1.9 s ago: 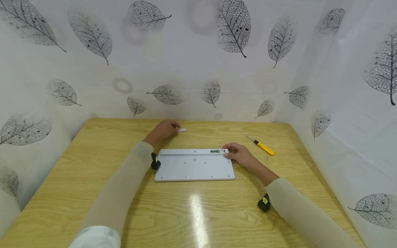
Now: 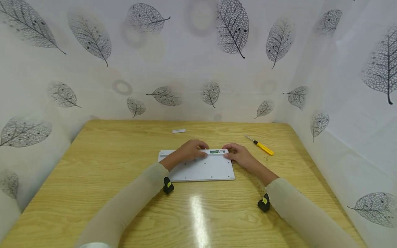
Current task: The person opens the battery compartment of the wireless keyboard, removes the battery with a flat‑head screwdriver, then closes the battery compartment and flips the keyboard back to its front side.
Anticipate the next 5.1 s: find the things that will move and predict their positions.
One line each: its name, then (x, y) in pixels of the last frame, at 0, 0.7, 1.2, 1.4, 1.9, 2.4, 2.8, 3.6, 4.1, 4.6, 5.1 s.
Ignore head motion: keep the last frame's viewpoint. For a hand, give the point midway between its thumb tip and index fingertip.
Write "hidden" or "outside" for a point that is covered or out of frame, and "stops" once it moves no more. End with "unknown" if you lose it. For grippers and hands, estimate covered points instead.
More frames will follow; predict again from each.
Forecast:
yellow-handled screwdriver: (259, 145) (259, 145) (259, 145) (259, 145) (259, 145) (259, 145) (259, 145) (261, 145) (261, 142) (261, 139) (257, 138)
right hand: (223, 152) (233, 146) (251, 141) (257, 141) (264, 144) (265, 149) (265, 149) (268, 147) (269, 141) (265, 136) (263, 128)

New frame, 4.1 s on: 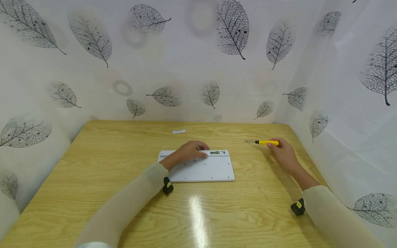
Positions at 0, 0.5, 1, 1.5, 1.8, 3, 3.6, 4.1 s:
yellow-handled screwdriver: (261, 143) (261, 139) (257, 138) (247, 138) (238, 139) (227, 141) (223, 142) (230, 141)
right hand: (269, 142) (265, 136) (263, 129) (252, 129) (243, 129) (228, 133) (222, 134) (232, 132)

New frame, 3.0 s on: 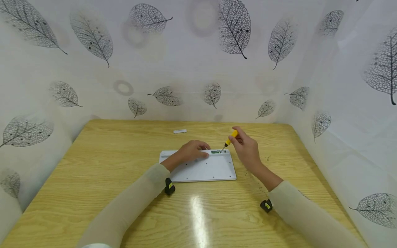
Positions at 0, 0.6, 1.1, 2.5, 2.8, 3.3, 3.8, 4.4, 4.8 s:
yellow-handled screwdriver: (229, 141) (225, 141) (231, 141) (239, 146) stops
right hand: (230, 133) (224, 134) (233, 132) (247, 140) stops

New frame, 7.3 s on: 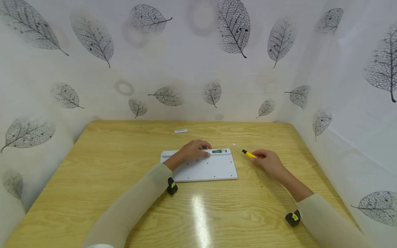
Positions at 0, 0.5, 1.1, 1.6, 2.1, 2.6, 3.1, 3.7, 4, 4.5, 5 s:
yellow-handled screwdriver: (248, 154) (263, 154) stops
right hand: (251, 157) (264, 157) (264, 159) (263, 158) (262, 158) (261, 157) (261, 153) (242, 150) (232, 151) (226, 150) (225, 151)

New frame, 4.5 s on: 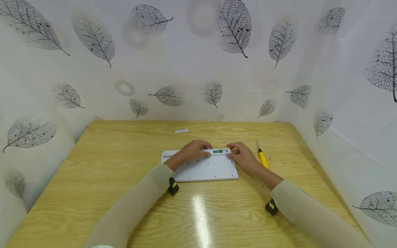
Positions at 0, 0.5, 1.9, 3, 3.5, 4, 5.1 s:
green battery: (218, 151) (218, 151) (219, 150) (218, 143) (218, 144) (217, 146) (190, 140)
left hand: (212, 152) (214, 152) (219, 152) (219, 144) (217, 146) (215, 147) (188, 139)

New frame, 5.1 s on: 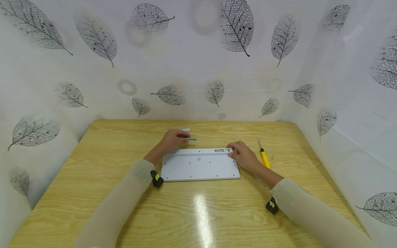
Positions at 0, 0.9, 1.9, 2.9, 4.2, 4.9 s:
green battery: (192, 139) (181, 138) stops
left hand: (189, 139) (179, 137) (179, 139) (181, 129) (182, 130) (190, 128)

